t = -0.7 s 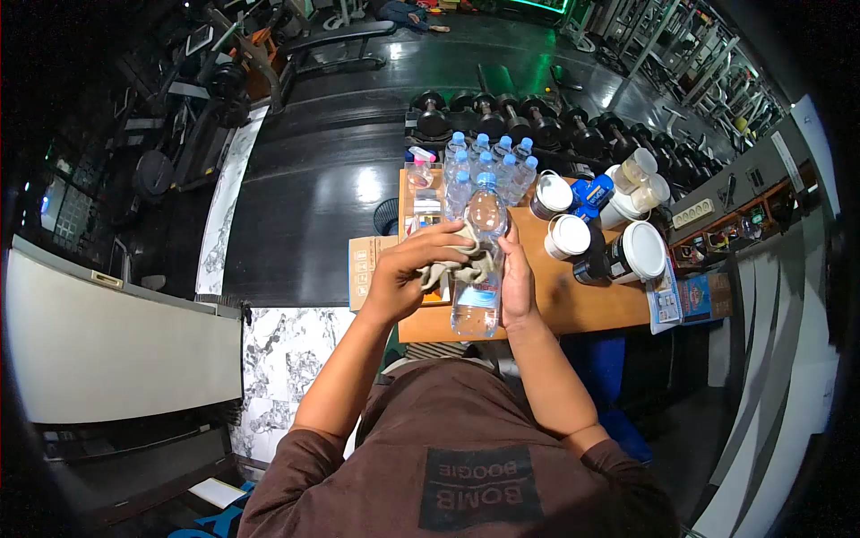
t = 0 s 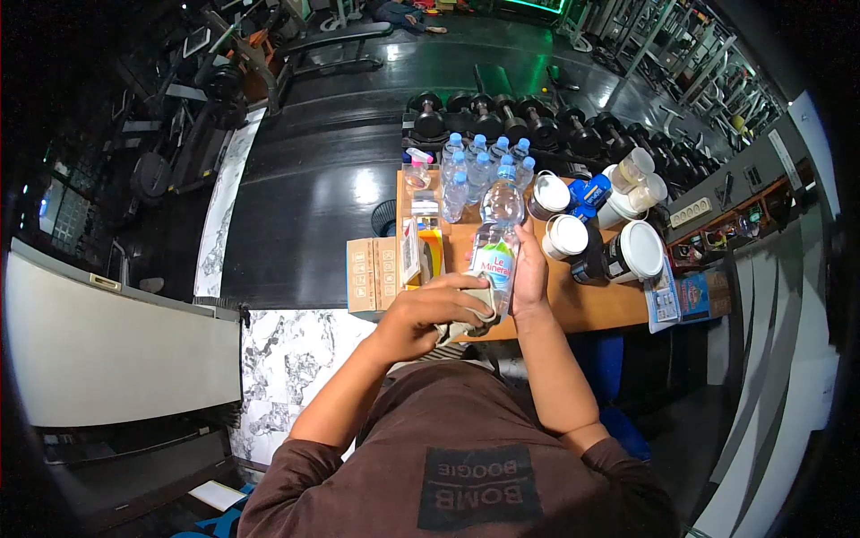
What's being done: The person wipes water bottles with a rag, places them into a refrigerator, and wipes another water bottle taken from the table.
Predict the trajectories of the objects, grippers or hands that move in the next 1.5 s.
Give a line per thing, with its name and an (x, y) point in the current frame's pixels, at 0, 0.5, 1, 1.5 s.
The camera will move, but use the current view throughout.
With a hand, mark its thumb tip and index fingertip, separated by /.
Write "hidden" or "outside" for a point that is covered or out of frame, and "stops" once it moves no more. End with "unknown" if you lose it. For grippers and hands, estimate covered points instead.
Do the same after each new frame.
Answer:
clear water bottle with blue cap: (496, 249) (495, 245) (485, 256) (484, 262)
beige rag: (466, 312) (434, 293) (437, 193) (489, 202)
left hand: (436, 323)/(476, 320) (437, 309)/(441, 294) (422, 197)/(441, 176) (478, 217)/(497, 197)
right hand: (516, 222)/(500, 206) (518, 216)/(497, 204) (515, 228)/(472, 235) (511, 232)/(485, 217)

